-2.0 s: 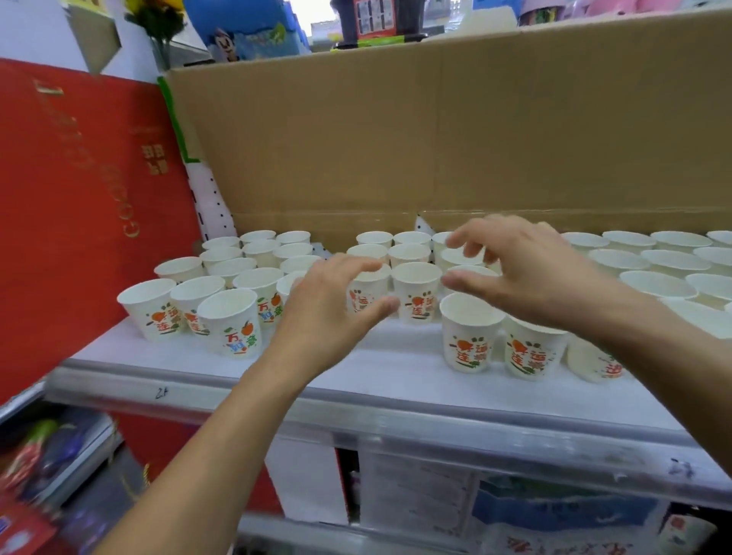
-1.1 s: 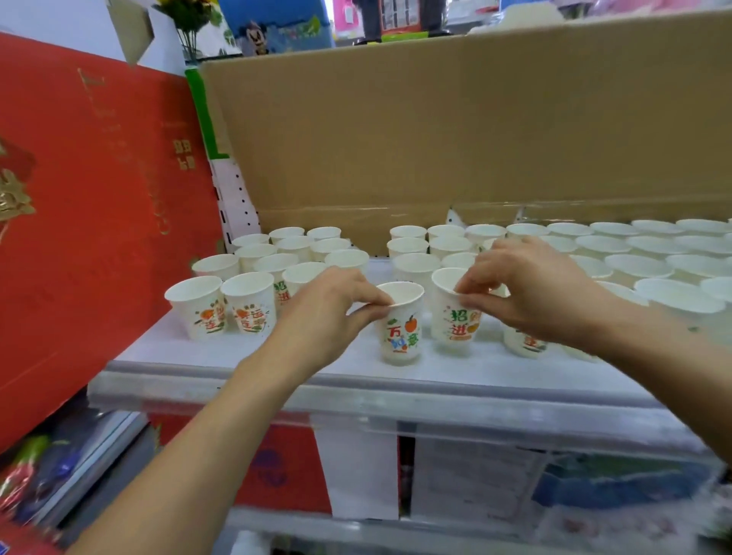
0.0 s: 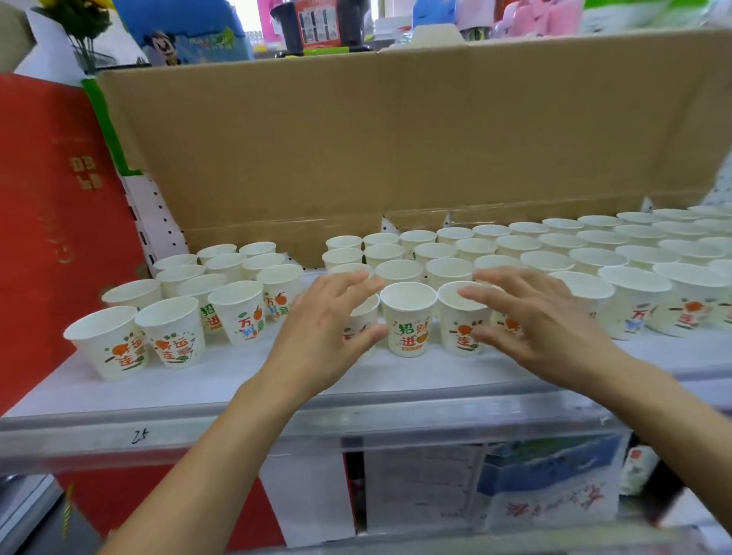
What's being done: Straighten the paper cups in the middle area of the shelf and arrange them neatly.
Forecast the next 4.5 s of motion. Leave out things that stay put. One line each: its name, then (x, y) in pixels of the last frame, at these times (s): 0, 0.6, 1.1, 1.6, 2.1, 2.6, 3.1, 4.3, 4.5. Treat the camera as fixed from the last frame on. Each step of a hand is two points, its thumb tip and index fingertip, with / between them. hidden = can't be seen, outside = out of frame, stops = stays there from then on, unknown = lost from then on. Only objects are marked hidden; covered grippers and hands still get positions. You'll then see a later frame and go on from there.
white paper cup with orange and blue print: (239, 310) (239, 310) (239, 310) (239, 310) (239, 328) (232, 338) stops
white paper cup with orange and blue print: (281, 288) (281, 288) (281, 288) (281, 288) (271, 291) (282, 315) stops
white paper cup with green and red characters: (225, 267) (225, 267) (225, 267) (225, 267) (225, 267) (225, 267) (228, 290) stops
white paper cup with green and red characters: (265, 264) (265, 264) (265, 264) (265, 264) (265, 264) (265, 264) (252, 275) (271, 239) (267, 234)
left hand: (388, 324)/(386, 274) (468, 324)/(461, 274) (473, 327)/(460, 275) (290, 303)/(280, 264) (223, 324)/(237, 318) (229, 262)/(236, 260) (237, 264)/(240, 268) (245, 235)/(251, 234) (228, 238)/(215, 244)
right hand: (470, 329)/(462, 293) (539, 334)/(536, 289) (544, 315)/(529, 293) (404, 259)/(382, 248) (274, 296)/(286, 292) (275, 241)/(269, 244) (274, 282)/(270, 285) (286, 248)/(291, 243) (262, 240)/(260, 234)

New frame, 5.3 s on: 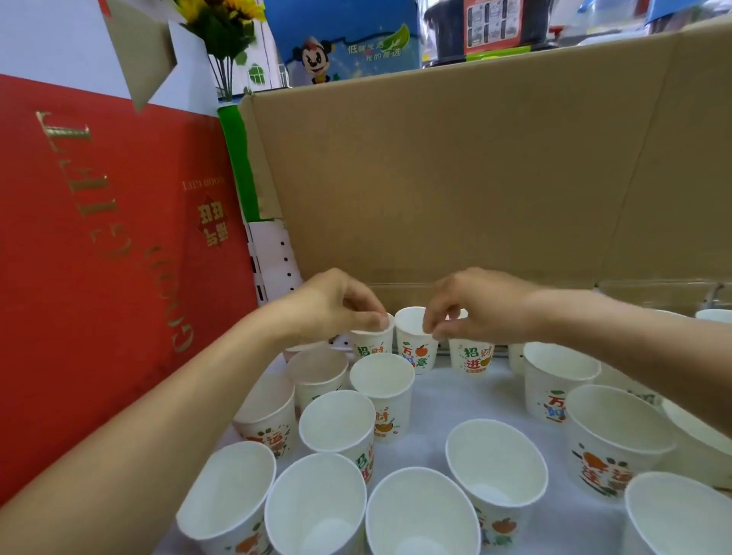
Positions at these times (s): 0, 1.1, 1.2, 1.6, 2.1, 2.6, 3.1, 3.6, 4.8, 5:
white paper cup with orange and blue print: (495, 478) (494, 400) (487, 388) (487, 378) (489, 385) stops
white paper cup with green and red characters: (383, 394) (425, 383) stops
white paper cup with green and red characters: (303, 348) (303, 348) (303, 348) (307, 343) (311, 336) (332, 331) stops
white paper cup with orange and blue print: (319, 373) (319, 373) (319, 373) (319, 373) (319, 373) (319, 373) (329, 380) (361, 378) (368, 376) (368, 373)
left hand: (389, 324)/(389, 321) (440, 380)/(425, 340) (444, 377)/(424, 339) (429, 319)/(408, 299) (329, 340)/(292, 341) (346, 324)/(315, 328) (355, 363)/(341, 371) (354, 363)/(350, 367) (360, 384)/(368, 378) (356, 379)/(366, 372)
right hand: (430, 333)/(420, 332) (502, 408)/(507, 404) (502, 389)/(505, 392) (488, 368)/(490, 367) (418, 349)/(413, 340) (429, 353)/(424, 341) (415, 364)/(410, 364) (444, 377)/(441, 373) (423, 377)/(424, 376) (421, 361)/(416, 358)

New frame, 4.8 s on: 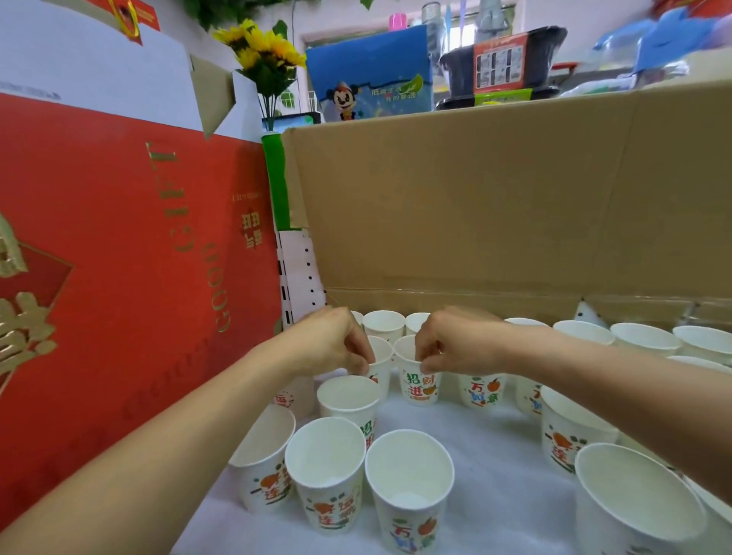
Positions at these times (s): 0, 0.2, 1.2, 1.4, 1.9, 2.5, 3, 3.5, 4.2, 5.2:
white paper cup with orange and blue print: (409, 489) (409, 489) (409, 489) (409, 489) (483, 440) (497, 424) (503, 416) stops
white paper cup with orange and blue print: (482, 380) (482, 380) (479, 376) (479, 365) stops
white paper cup with green and red characters: (350, 404) (350, 404) (350, 404) (350, 404) (391, 409) (432, 419) (431, 411) stops
white paper cup with orange-red print: (263, 458) (263, 458) (263, 458) (263, 458) (263, 458) (263, 458) (263, 458) (269, 457) (428, 503) (433, 503)
white paper cup with orange-red print: (327, 471) (327, 471) (327, 471) (327, 471) (327, 471) (327, 471) (327, 471) (351, 479) (511, 501) (523, 520)
white paper cup with orange-red print: (294, 395) (294, 395) (294, 395) (294, 395) (294, 395) (294, 395) (294, 395) (294, 395) (294, 395) (338, 415)
left hand: (367, 370)/(374, 365) (364, 365)/(373, 361) (361, 344)/(370, 331) (367, 366)/(368, 372) (397, 421)/(399, 425) (418, 415)/(427, 426) (373, 357)/(387, 350) (288, 447)/(281, 398) (453, 524)/(429, 436) (360, 405)/(342, 359)
right hand: (421, 367)/(422, 367) (420, 353)/(416, 350) (455, 356)/(456, 347) (427, 429)/(423, 414) (494, 449)/(502, 440) (510, 430)/(520, 431) (443, 429)/(438, 410) (344, 515)/(347, 511) (519, 543)/(523, 541) (474, 432)/(456, 410)

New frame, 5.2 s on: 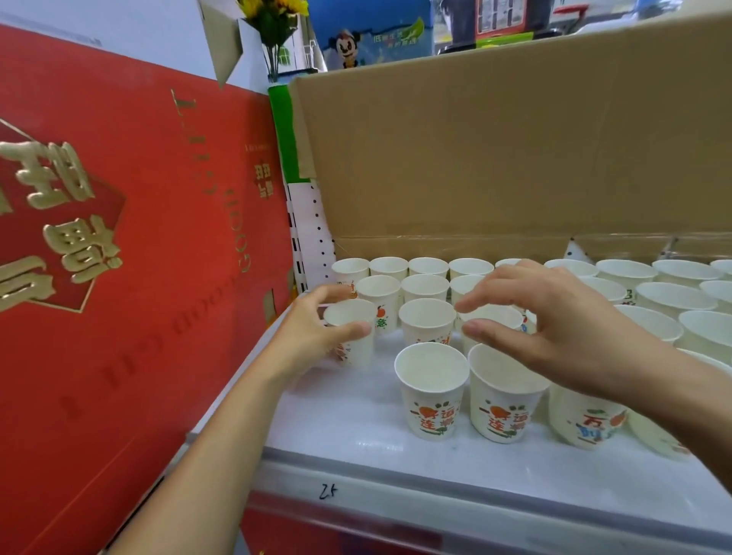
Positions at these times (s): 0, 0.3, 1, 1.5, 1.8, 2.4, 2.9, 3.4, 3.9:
white paper cup with green and red characters: (350, 272) (350, 272) (350, 272) (332, 305) (344, 366) (358, 377) (361, 380) (360, 384) (344, 367)
white paper cup with orange-red print: (351, 332) (374, 333) (378, 327) stops
left hand: (370, 326)/(352, 291) (396, 330)/(377, 289) (336, 257)/(338, 245) (329, 296)/(330, 298) (343, 371)/(334, 377) (361, 376)/(355, 383) (376, 375)/(369, 372) (373, 390)/(365, 380) (493, 414)/(483, 349)
right hand: (464, 317)/(451, 311) (461, 319)/(447, 310) (478, 307)/(463, 301) (494, 323)/(474, 315) (479, 360)/(454, 344) (425, 386)/(426, 384) (530, 365)/(508, 344) (545, 389)/(523, 362) (592, 416)/(578, 381)

